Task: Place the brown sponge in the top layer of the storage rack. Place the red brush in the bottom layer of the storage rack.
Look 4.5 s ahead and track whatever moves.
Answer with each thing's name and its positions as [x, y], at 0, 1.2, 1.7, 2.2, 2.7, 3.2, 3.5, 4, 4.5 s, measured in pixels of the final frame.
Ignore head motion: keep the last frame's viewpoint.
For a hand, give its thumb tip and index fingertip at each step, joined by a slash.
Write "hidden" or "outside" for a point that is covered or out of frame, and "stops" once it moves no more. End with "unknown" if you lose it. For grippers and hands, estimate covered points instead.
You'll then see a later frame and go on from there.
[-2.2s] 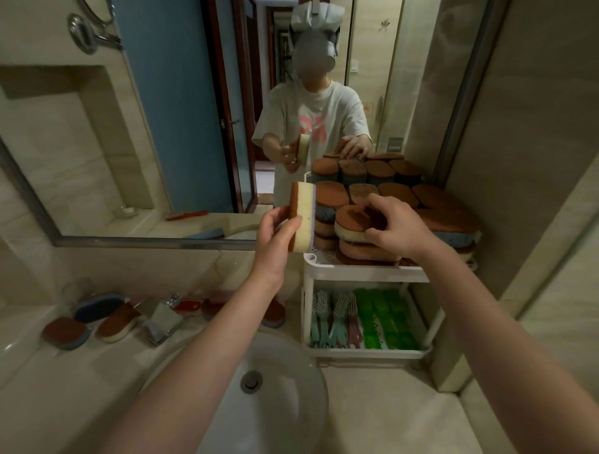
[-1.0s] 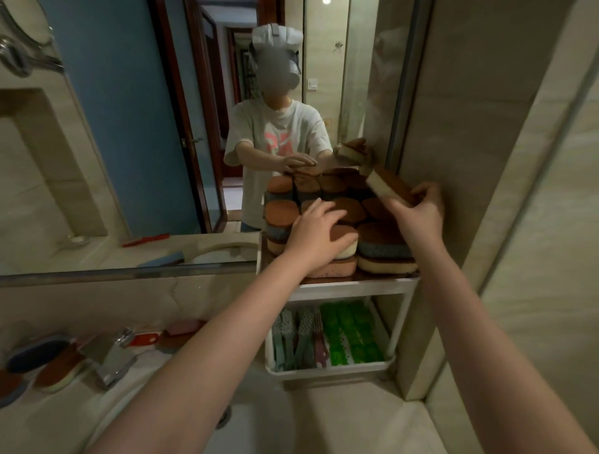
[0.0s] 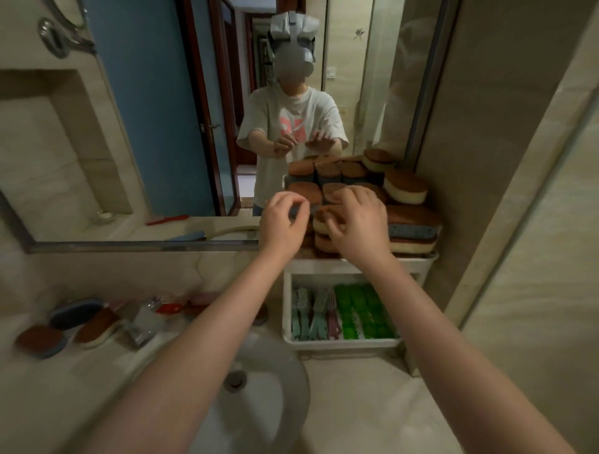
red brush: hidden outside outside outside outside outside outside outside [72, 323]
brown and blue sponge: [41, 341] [41, 341] [41, 341] [41, 341] [41, 341] [30, 354] [40, 357] [70, 329] [153, 335]
left hand: [304, 202]/[306, 201] outside outside outside [27, 395]/[25, 378] [23, 357]/[41, 335] [36, 358]/[49, 338] [57, 309]/[46, 319] [141, 318]/[135, 325]
right hand: [329, 216]/[336, 201] outside outside outside [68, 329]/[71, 326] [60, 300]/[64, 300] [61, 302]/[65, 301] [77, 298]/[78, 301] [173, 331]/[171, 331]

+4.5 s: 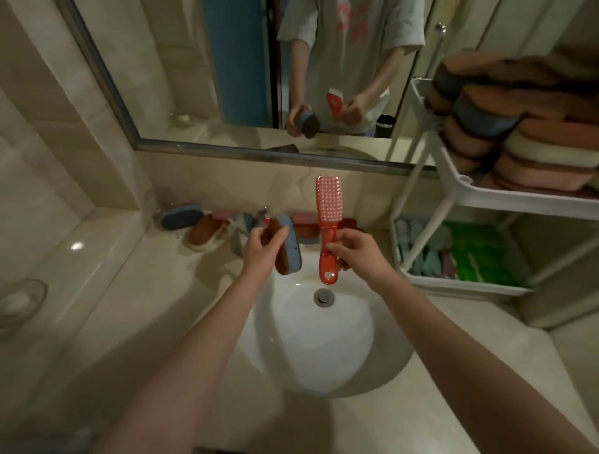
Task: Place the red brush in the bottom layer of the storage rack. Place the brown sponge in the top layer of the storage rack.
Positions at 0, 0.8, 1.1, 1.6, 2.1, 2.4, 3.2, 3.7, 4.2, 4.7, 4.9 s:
red brush: [328, 229] [485, 274] [499, 258] [505, 249] [510, 252] stops
brown and blue sponge: [285, 244] [438, 293] [455, 276] [453, 278] [461, 276] [479, 276] outside outside outside outside outside
left hand: [288, 227]/[277, 233] [462, 281]/[436, 281] [477, 263]/[457, 262] [474, 263]/[455, 262] [492, 257]/[469, 262] [507, 250]/[514, 265] [589, 85]/[590, 103] [582, 113]/[550, 103] [576, 82]/[560, 87] [384, 121]/[382, 125] [301, 156]/[303, 159]
right hand: [329, 246]/[329, 246] [483, 288]/[482, 285] [504, 266]/[500, 261] [510, 264]/[506, 268] [507, 253]/[501, 247] [519, 260]/[504, 245] outside outside outside [435, 152]/[429, 133] [350, 176]/[344, 158]

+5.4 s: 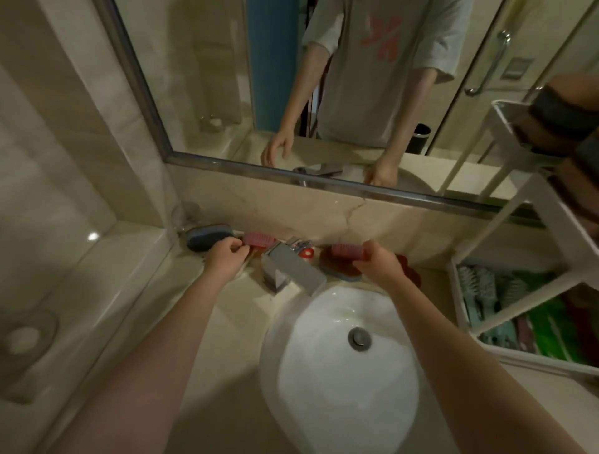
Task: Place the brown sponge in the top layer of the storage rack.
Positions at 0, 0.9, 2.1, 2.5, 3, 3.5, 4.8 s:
brown and yellow sponge: [239, 259] [237, 258] [336, 229] [414, 273] [450, 290] [441, 301] [591, 228]
red brush: [367, 255] [367, 249] [429, 244] [531, 314] [580, 334] [548, 306] [559, 318]
left hand: [247, 244]/[242, 245] [250, 267]/[225, 248] [355, 242]/[320, 218] [448, 301]/[409, 268] [501, 320]/[457, 286] [491, 335]/[450, 294] outside
right hand: [356, 261]/[363, 249] [364, 251]/[363, 238] [419, 261]/[431, 250] [521, 337]/[540, 323] [572, 348]/[578, 337] [544, 319]/[547, 312] outside

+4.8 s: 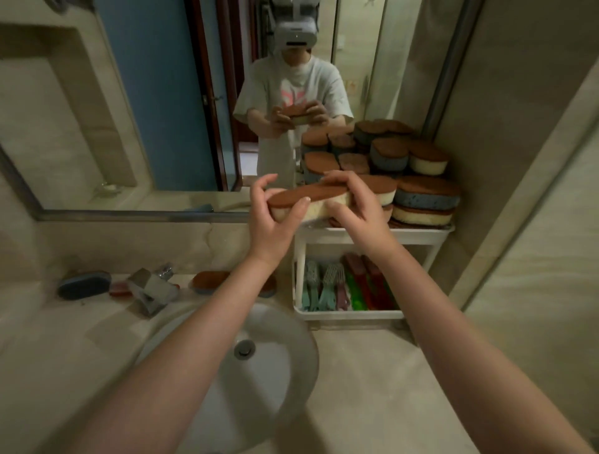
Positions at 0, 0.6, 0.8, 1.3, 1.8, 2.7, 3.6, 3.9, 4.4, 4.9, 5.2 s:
brown and yellow sponge: [310, 201] [361, 130] [354, 141] [355, 141] [364, 147] stops
brown and blue sponge: [212, 282] [212, 282] [212, 282] [212, 282] [212, 282] [217, 274] [228, 257] [222, 225] [240, 142] [250, 139] [258, 142]
brown and blue sponge: [268, 286] [268, 286] [268, 286] [268, 286] [268, 286] [254, 273] [243, 256] [240, 222] [263, 131] [316, 142] [316, 141]
left hand: [306, 201]/[281, 178] [327, 160]/[325, 155] [326, 159]/[327, 158] [317, 149]/[320, 145] [218, 193]/[222, 192] [214, 281]/[219, 266] [229, 245]/[223, 255] [220, 213]/[220, 221] [235, 134]/[234, 142] [247, 131]/[245, 141] [257, 134]/[256, 142]
right hand: [326, 199]/[322, 182] [350, 134]/[374, 115] [344, 145]/[365, 122] [343, 143]/[355, 131] [246, 204]/[244, 190] [250, 281]/[260, 275] [242, 250]/[247, 251] [238, 216]/[242, 216] [260, 125]/[272, 122] [307, 139]/[333, 129] [306, 138]/[329, 136]

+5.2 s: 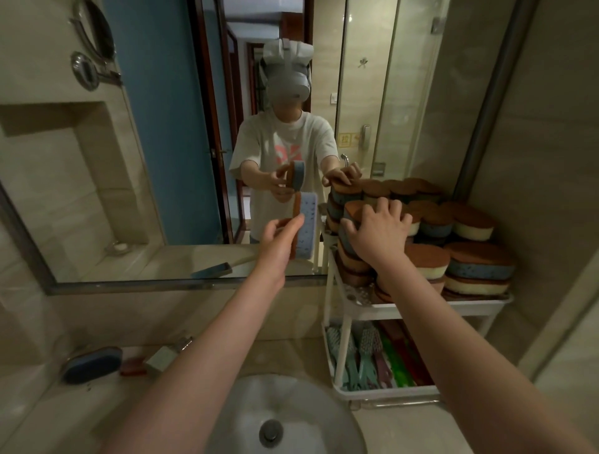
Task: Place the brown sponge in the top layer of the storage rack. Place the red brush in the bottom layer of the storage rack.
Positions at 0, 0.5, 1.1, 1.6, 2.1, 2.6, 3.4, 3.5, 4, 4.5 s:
brown and blue sponge: [304, 225] [381, 227] [482, 235] [484, 242] [482, 239] [482, 241] [485, 238] stops
brown and blue sponge: [357, 216] [363, 218] [370, 219] stops
left hand: [302, 216]/[297, 221] [392, 247]/[369, 199] [422, 275]/[409, 250] [423, 275]/[410, 251] [423, 275]/[412, 250] [424, 275]/[413, 250] [404, 256]/[398, 239] [380, 255]/[375, 244] [190, 296]/[184, 284] [82, 354]/[75, 341]
right hand: [348, 215]/[368, 210] [389, 208]/[391, 203] [510, 212]/[518, 215] [476, 233]/[479, 227] [458, 244]/[485, 225] [464, 246]/[488, 227] [448, 242]/[453, 227] [424, 252]/[425, 240] [222, 311]/[222, 297] [133, 350]/[145, 331]

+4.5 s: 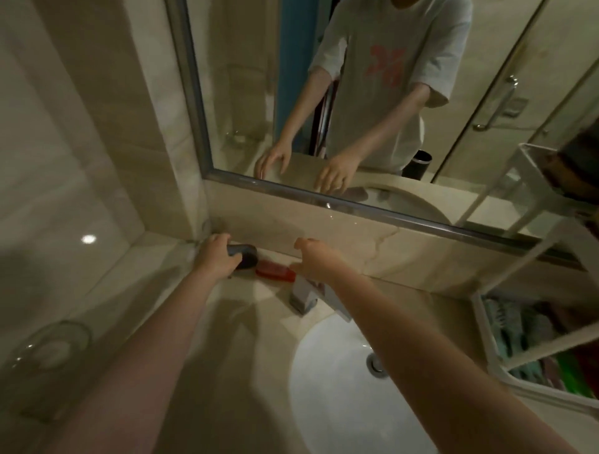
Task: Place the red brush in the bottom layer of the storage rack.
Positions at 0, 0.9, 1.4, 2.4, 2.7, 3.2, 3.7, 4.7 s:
blue sponge with dark pad: [236, 256] [237, 260] [239, 241] [401, 308] [449, 334] [482, 338] [483, 337] [500, 347]
red brush: [292, 275] [288, 264] [300, 231] [495, 358] [569, 412] outside [570, 349] outside
left hand: [239, 252]/[227, 236] [237, 258]/[234, 241] [245, 236]/[226, 232] [431, 295]/[403, 294] [495, 326]/[454, 315] [536, 332]/[503, 323] [536, 330]/[512, 324] [543, 327]/[518, 324]
right hand: [292, 263]/[296, 246] [270, 267]/[273, 255] [278, 231]/[280, 212] [484, 363]/[484, 350] [556, 410]/[550, 395] [596, 380]/[590, 366] [576, 332]/[566, 330] [591, 340]/[583, 347]

